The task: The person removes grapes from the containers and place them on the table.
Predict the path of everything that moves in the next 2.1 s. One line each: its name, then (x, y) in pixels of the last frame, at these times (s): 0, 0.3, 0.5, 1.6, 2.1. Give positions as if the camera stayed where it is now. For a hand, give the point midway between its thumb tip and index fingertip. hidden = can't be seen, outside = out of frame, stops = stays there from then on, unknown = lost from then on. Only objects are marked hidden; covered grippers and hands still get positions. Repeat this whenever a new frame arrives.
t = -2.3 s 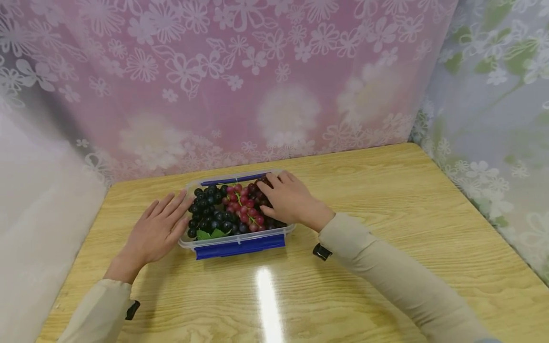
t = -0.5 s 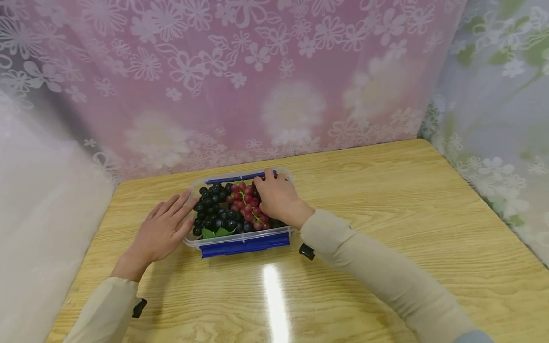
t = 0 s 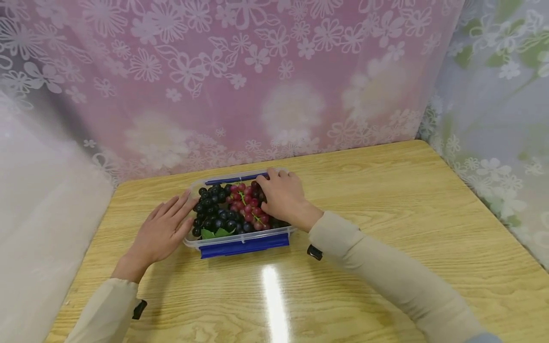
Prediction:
dark red grape bunch: (268, 198) (269, 197) (269, 197) (286, 187) (315, 183)
right hand: (265, 192) (270, 190) (270, 190) (289, 169) (318, 164)

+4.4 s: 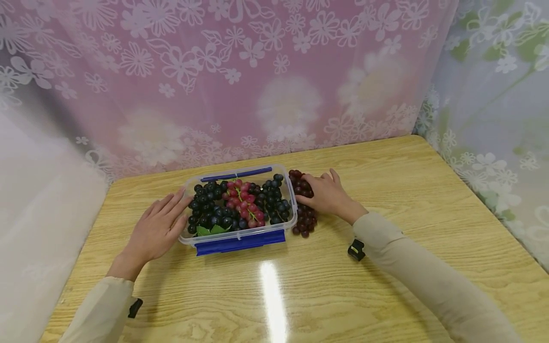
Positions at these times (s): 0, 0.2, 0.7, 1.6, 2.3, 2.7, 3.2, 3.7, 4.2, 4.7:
right hand: (304, 187) (305, 187) (310, 180) (298, 170) (274, 178) (261, 185) (248, 193) unknown

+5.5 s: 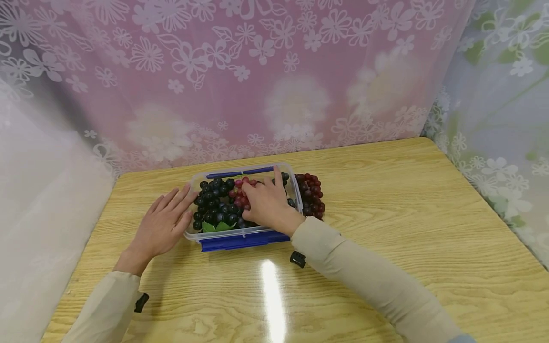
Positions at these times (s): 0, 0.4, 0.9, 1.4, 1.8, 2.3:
pink-red grape bunch: (245, 198) (246, 196) (247, 194) (252, 186) (267, 175) (301, 163)
right hand: (249, 201) (253, 205) (254, 201) (256, 191) (268, 178) (298, 164)

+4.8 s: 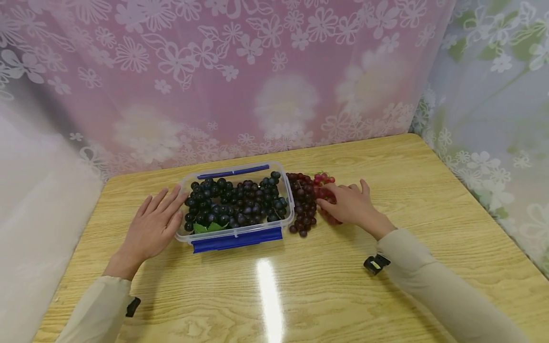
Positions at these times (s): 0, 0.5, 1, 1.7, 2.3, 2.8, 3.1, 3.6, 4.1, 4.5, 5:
right hand: (326, 193) (331, 182) (330, 177) (308, 173) (284, 175) (265, 183) (260, 192) (257, 197) (250, 192) (250, 198) (245, 200)

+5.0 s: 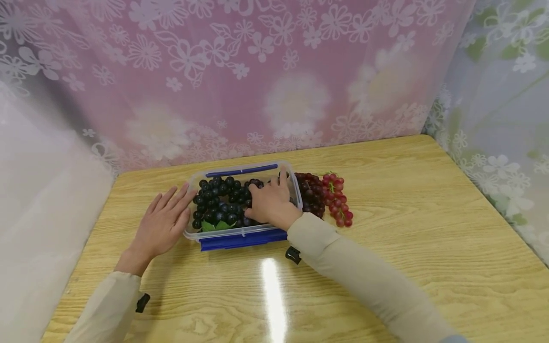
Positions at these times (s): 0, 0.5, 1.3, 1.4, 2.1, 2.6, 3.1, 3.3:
dark purple grape bunch: (254, 202) (254, 201) (253, 202) (252, 201) (254, 197) (261, 184) (275, 169) (290, 163)
right hand: (252, 199) (252, 200) (260, 200) (262, 198) (262, 186) (266, 171) (283, 155) (297, 149)

